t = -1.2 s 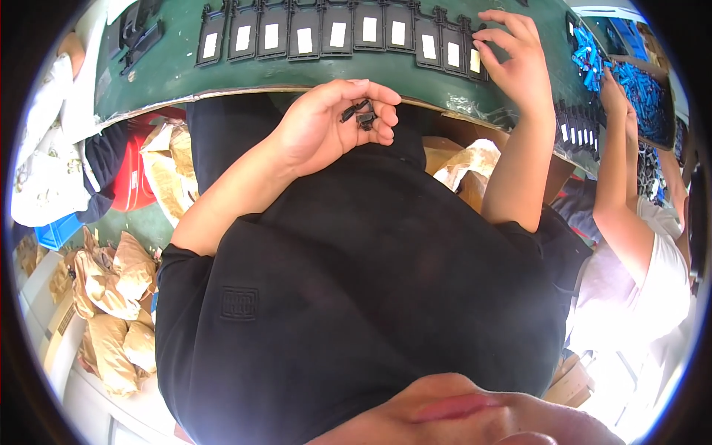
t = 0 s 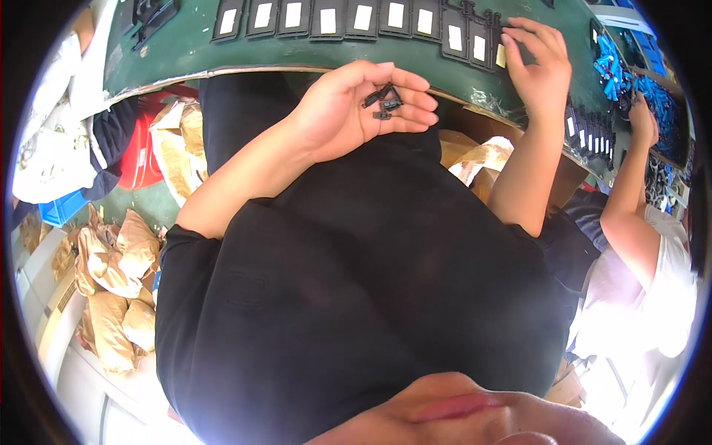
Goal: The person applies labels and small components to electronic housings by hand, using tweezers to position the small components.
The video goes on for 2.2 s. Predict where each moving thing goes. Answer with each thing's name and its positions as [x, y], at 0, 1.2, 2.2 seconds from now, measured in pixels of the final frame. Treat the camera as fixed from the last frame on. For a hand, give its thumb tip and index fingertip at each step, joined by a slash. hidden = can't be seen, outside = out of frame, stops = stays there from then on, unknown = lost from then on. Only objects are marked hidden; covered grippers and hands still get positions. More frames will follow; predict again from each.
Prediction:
bunch of small black plastic components: [383, 101] [375, 127] [356, 113]
left hand: [384, 62]/[425, 87] [390, 94]/[421, 91] [379, 78]/[391, 89]
right hand: [510, 37]/[508, 28] [412, 78]/[413, 70] [399, 96]/[398, 82]

